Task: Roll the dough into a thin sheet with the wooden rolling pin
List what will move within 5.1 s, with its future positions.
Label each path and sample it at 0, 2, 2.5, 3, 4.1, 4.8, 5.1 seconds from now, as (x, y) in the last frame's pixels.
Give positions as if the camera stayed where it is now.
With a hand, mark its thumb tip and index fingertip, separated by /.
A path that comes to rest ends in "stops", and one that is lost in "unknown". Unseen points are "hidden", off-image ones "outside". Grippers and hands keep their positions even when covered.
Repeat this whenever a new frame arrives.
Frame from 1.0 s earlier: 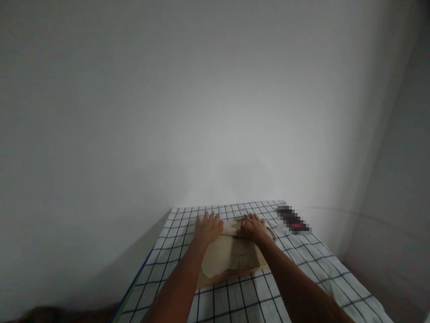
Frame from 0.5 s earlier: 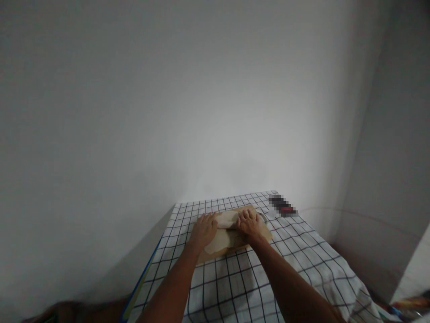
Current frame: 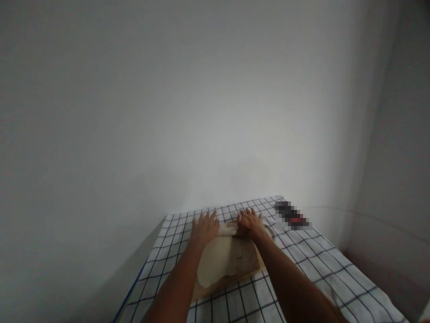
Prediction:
wooden rolling pin: (227, 231) (228, 232) (230, 228) (230, 228) (227, 246) stops
left hand: (217, 223)/(216, 214) (227, 211)/(226, 210) (224, 211)/(221, 211) (223, 211)/(219, 210) (220, 225)/(222, 222) (213, 230)/(215, 224) (214, 228)/(213, 222)
right hand: (238, 218)/(241, 213) (241, 223)/(240, 220) (235, 213)/(236, 209) (234, 222)/(234, 215) (235, 244)/(231, 233) (236, 224)/(234, 218) (238, 225)/(233, 219)

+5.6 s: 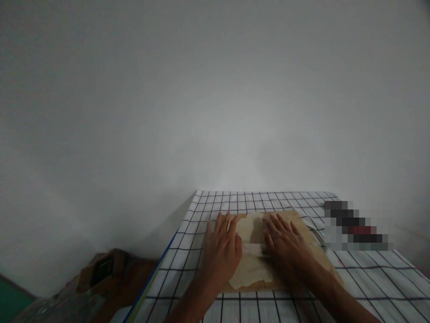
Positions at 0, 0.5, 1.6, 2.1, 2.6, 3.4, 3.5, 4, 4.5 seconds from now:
wooden rolling pin: (253, 249) (254, 236) (255, 226) (255, 233) (255, 247) (256, 250) (255, 248) (256, 247) (255, 231)
left hand: (236, 238)/(240, 219) (239, 218)/(240, 208) (243, 207)/(240, 202) (245, 215)/(240, 218) (230, 220)/(224, 229) (246, 210)/(236, 214) (246, 213)/(236, 217) (247, 209)/(243, 213) (246, 202)/(243, 207)
right hand: (269, 237)/(262, 226) (265, 210)/(266, 205) (259, 207)/(263, 206) (258, 215)/(265, 220) unknown

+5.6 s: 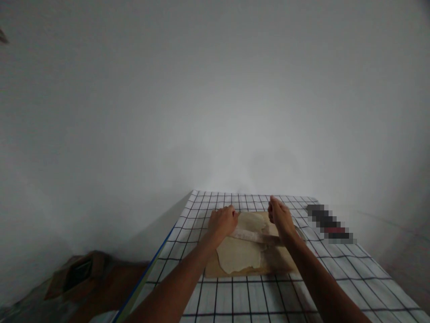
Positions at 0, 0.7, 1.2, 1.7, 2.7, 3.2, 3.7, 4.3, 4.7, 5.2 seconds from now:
wooden rolling pin: (253, 236) (248, 232) (247, 235) (244, 236) (243, 231) (246, 228) (243, 236) (243, 245) (244, 223) (244, 223)
left hand: (236, 212)/(234, 216) (236, 209)/(236, 211) (228, 217)/(231, 208) (225, 227)/(227, 216) (228, 213)/(229, 204) (232, 204)/(230, 197) (226, 219)/(225, 208) (228, 238)/(227, 219) (233, 198)/(231, 192) (233, 199)/(231, 192)
right hand: (272, 197)/(270, 210) (264, 217)/(258, 212) (264, 223)/(255, 215) (261, 222)/(251, 213) (254, 213)/(250, 208) (257, 212)/(253, 206) (256, 218)/(252, 210) (260, 235)/(255, 220) (253, 205)/(252, 203) (256, 204)/(251, 198)

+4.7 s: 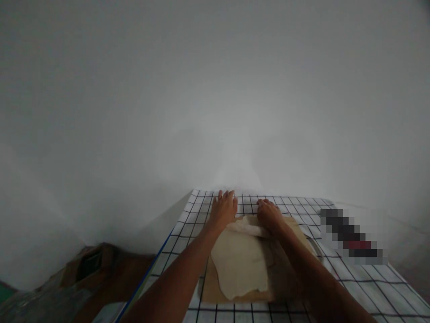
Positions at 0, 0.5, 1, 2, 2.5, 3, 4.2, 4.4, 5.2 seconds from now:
wooden rolling pin: (249, 230) (249, 229) (244, 254) (244, 221) (245, 221) (244, 231) (247, 268) (244, 251) (246, 225)
left hand: (236, 201)/(235, 194) (236, 202)/(234, 193) (228, 241)/(228, 223) (238, 197)/(233, 201) (233, 202)/(231, 203) (231, 212)/(227, 215) (225, 264)/(230, 243) (230, 238)/(232, 224) (234, 201)/(233, 200)
right hand: (259, 209)/(258, 206) (262, 208)/(257, 201) (265, 245)/(261, 227) (253, 197)/(257, 195) (252, 201)/(257, 200) (255, 216)/(259, 213) (270, 243)/(273, 258) (262, 227)/(262, 236) (257, 205)/(261, 201)

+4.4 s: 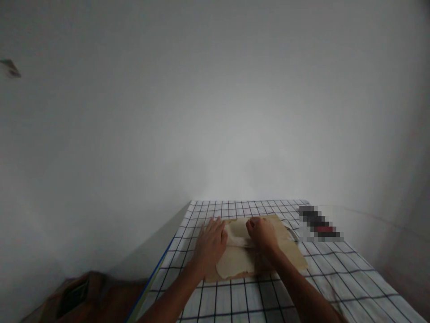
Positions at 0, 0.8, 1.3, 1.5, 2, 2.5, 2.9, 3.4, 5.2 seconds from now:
wooden rolling pin: (237, 242) (239, 226) (240, 231) (239, 234) (235, 247) (256, 240) (291, 220) stops
flat sheet of dough: (234, 250) (234, 250) (234, 250) (234, 250) (234, 250) (234, 250) (236, 245) (234, 247) (244, 244)
left hand: (225, 233)/(227, 223) (227, 205)/(227, 206) (229, 216)/(228, 212) (228, 222)/(228, 217) (221, 239)/(225, 232) (223, 255)/(223, 234) (237, 237)/(231, 225) (229, 236)/(223, 232) (249, 227)/(247, 207)
right hand: (250, 221)/(251, 230) (247, 208)/(251, 205) unknown

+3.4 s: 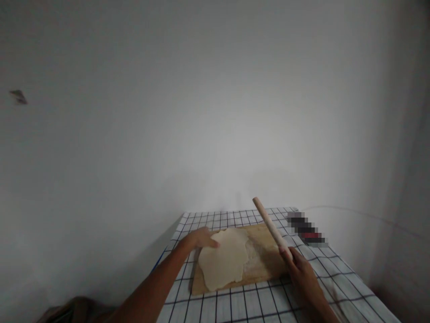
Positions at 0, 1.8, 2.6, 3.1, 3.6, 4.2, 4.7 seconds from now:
wooden rolling pin: (272, 229) (273, 229) (273, 230) (273, 231) (268, 262) (274, 265) (274, 285)
flat sheet of dough: (224, 258) (233, 255) (229, 251) stops
left hand: (218, 247)/(213, 243) (238, 236)/(236, 217) (249, 262)/(251, 245) (257, 264)/(258, 245) (262, 217)/(267, 217) (274, 237)/(274, 226) (269, 263)/(272, 247)
right hand: (282, 249)/(282, 258) (283, 247)/(282, 259) (283, 248)/(284, 259) (283, 247)/(282, 256) (298, 282)/(312, 298) (295, 276)/(315, 299) (301, 313)/(309, 311)

